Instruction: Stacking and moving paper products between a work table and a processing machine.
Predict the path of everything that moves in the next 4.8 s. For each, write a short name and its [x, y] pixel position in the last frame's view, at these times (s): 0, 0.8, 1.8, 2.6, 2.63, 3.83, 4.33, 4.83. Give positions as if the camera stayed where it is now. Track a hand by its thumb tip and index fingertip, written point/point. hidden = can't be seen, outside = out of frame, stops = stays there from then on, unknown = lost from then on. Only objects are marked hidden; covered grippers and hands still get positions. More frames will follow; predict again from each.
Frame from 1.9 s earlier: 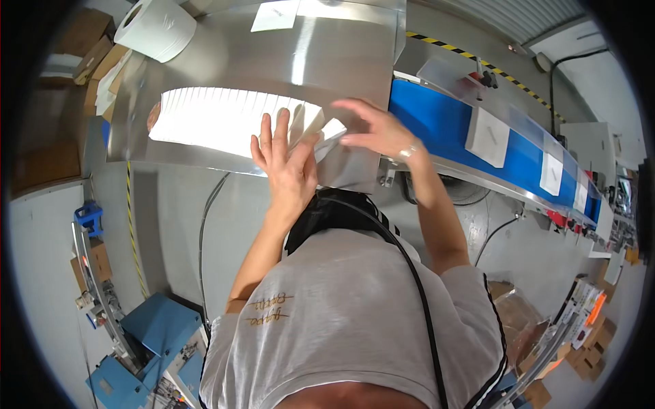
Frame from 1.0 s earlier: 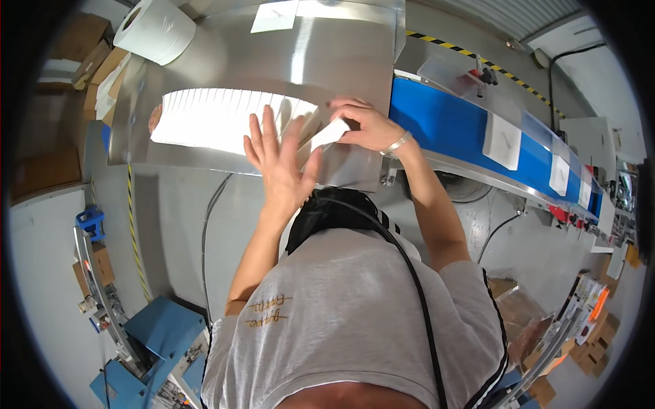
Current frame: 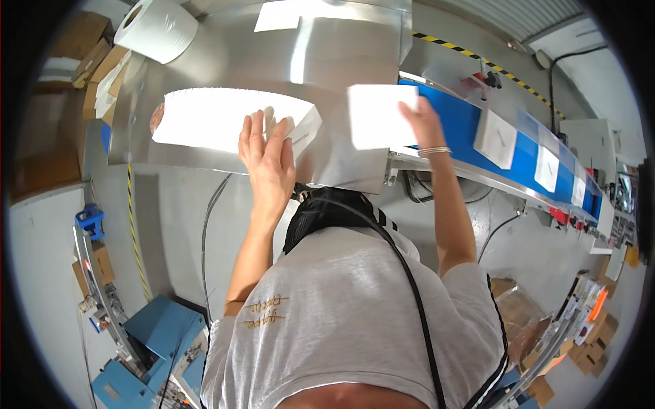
white napkin bundle: [382, 116] [573, 192] [573, 192] [573, 192] [573, 192] hidden hidden hidden
white napkin bundle: hidden [378, 114] [564, 182] [564, 182] [564, 182] [564, 182] hidden hidden
white napkin bundle: hidden hidden [430, 117] [514, 154] [514, 154] [514, 154] [514, 154] hidden
white napkin bundle: hidden hidden hidden [416, 110] [425, 112] [551, 179] stops
white napkin bundle: hidden hidden hidden hidden hidden [280, 117] [406, 113] [508, 144]
left hand: [286, 143]/[286, 123] [276, 140]/[275, 117] [271, 136]/[274, 117] [261, 133]/[264, 114] [262, 133]/[264, 114] [256, 138]/[262, 120] [243, 130]/[246, 110] [252, 131]/[254, 110]
right hand: [397, 107]/[404, 111] [396, 105]/[402, 111] [447, 110]/[456, 113] [432, 106]/[438, 111] [441, 108]/[451, 111] [320, 118]/[316, 92] [427, 107]/[434, 107] [287, 119]/[280, 91]

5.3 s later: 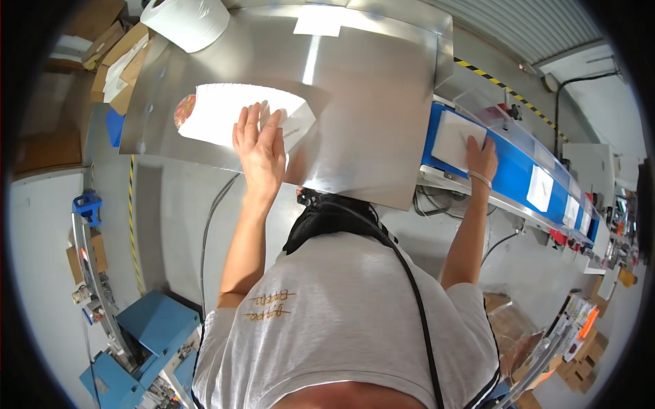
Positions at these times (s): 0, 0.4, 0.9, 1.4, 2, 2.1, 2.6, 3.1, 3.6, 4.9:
white napkin bundle: [457, 141] [560, 221] [560, 221] [560, 221] [560, 221] [560, 221] [560, 221] hidden hidden hidden
white napkin bundle: hidden [315, 124] [447, 139] [570, 224] [570, 224] [570, 224] [570, 224] [570, 224] [570, 224] hidden
white napkin bundle: hidden hidden hidden [276, 132] [458, 145] [551, 206] [551, 206] [551, 206] [551, 206] hidden
white napkin bundle: hidden hidden hidden hidden hidden hidden [314, 124] [480, 150] [480, 150] hidden
white napkin bundle: hidden hidden hidden hidden hidden hidden hidden [276, 114] [306, 121] [570, 215]
left hand: [276, 132]/[279, 113] [284, 136]/[289, 118] [267, 132]/[272, 115] [275, 135]/[278, 115] [260, 132]/[265, 114] [260, 134]/[268, 117] [254, 129]/[250, 108] [252, 131]/[258, 115] [243, 128]/[236, 107] [232, 128]/[236, 109]
right hand: [466, 135]/[477, 134] [322, 123]/[317, 97] [457, 135]/[466, 137] [307, 123]/[299, 100] [462, 129]/[478, 125] [416, 121]/[429, 102] [338, 117]/[341, 109] [426, 116]/[436, 101] [331, 113]/[333, 106] [452, 129]/[461, 131]

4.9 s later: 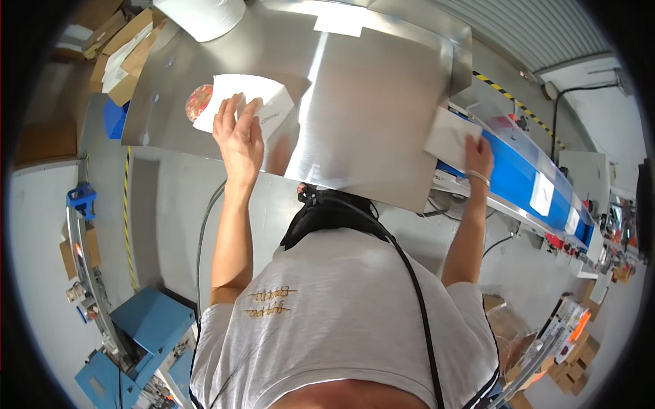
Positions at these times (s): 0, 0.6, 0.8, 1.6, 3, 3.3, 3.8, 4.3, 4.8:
row of white folded napkins: [244, 99] [244, 99] [244, 99] [244, 99] [230, 95] [255, 97] [393, 145] [384, 137] [380, 141]
white napkin bundle: [452, 139] [528, 181] [528, 181] [528, 181] hidden hidden hidden hidden hidden
white napkin bundle: hidden [282, 108] [351, 115] [497, 165] [497, 165] hidden hidden hidden hidden
white napkin bundle: hidden hidden hidden [257, 102] [563, 215] [563, 215] [563, 215] hidden hidden
white napkin bundle: hidden hidden hidden hidden [270, 107] [400, 127] [509, 174] [561, 217] [561, 217]
white napkin bundle: hidden hidden hidden hidden hidden hidden hidden [407, 155] [484, 157]
left hand: [252, 121]/[258, 101] [263, 122]/[257, 97] [242, 120]/[239, 97] [254, 119]/[251, 99] [241, 114]/[212, 90] [249, 116]/[242, 103] [368, 159]/[375, 136] [371, 161]/[381, 146] [355, 147]/[355, 127]
right hand: [465, 135]/[472, 137] [296, 111]/[292, 93] [359, 107]/[363, 103] [284, 108]/[277, 83] [291, 100]/[290, 89] [415, 113]/[417, 116] [493, 155]/[508, 148] [397, 154]/[395, 130] [492, 150]/[497, 153]

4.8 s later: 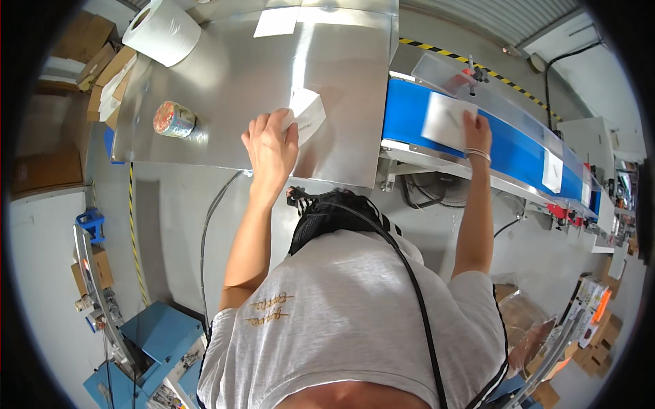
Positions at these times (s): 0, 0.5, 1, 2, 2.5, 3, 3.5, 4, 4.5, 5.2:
row of white folded napkins: [305, 116] [341, 133] [417, 109] hidden hidden hidden hidden hidden hidden hidden
white napkin bundle: [449, 121] [478, 130] [478, 130] hidden hidden hidden hidden hidden hidden hidden
left hand: [289, 129]/[284, 110] [317, 141]/[320, 128] [306, 138]/[304, 122] [362, 152]/[368, 147] [367, 221]/[375, 216] [335, 381]/[340, 386] [333, 408]/outside outside outside outside
right hand: [461, 114]/[468, 117] [347, 148]/[344, 113] [433, 105]/[436, 111] [321, 223]/[324, 222] [276, 273]/[276, 271] [267, 329]/[267, 325] [297, 400]/[299, 400] outside stops

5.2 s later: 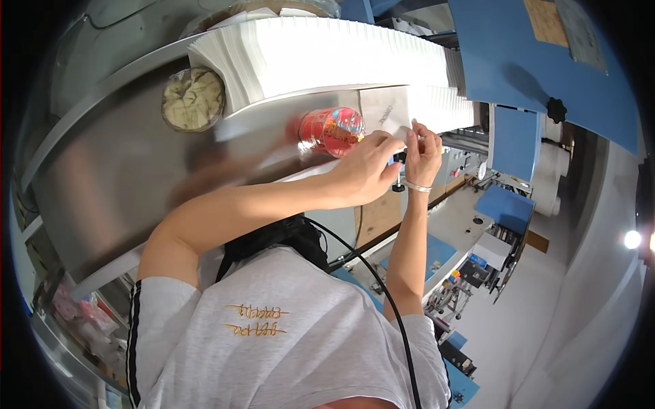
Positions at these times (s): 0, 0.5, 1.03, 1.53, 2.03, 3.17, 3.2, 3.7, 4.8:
thin white napkin bundle: [387, 110] [384, 107] [377, 103] [377, 103] [376, 105] [446, 151] [448, 153] [461, 166] [441, 112]
left hand: [396, 169]/[399, 145] [403, 123]/[392, 111] [392, 112]/[386, 115] [377, 109]/[373, 111] [371, 108]/[369, 110] [428, 142]/[439, 128] [430, 143]/[441, 130] [443, 154]/[454, 145] [443, 146]/[476, 139]
right hand: [411, 132]/[415, 123] [406, 134]/[410, 126] [404, 135]/[405, 128] [401, 131]/[405, 123] [398, 135]/[398, 125] [391, 126]/[405, 114] [392, 126]/[405, 114] [392, 131]/[405, 119] [392, 126]/[398, 117]

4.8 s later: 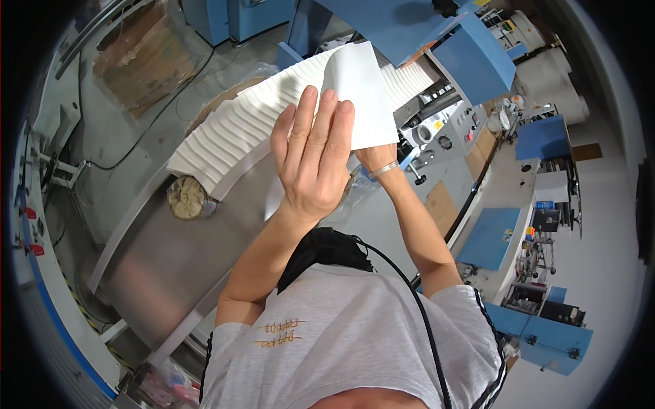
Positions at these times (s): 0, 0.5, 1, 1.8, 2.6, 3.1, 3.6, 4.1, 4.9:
thin white napkin bundle: [360, 97] [381, 110] [372, 129] [391, 140] [329, 134] [305, 158] [328, 145] [328, 132] [327, 128]
left hand: [332, 128]/[343, 101] [359, 135]/[373, 116] [346, 126]/[353, 112] [353, 130]/[369, 121] [312, 133]/[316, 127] [295, 156]/[293, 148] [317, 136]/[301, 121] [318, 133]/[294, 113] [330, 117]/[329, 119]

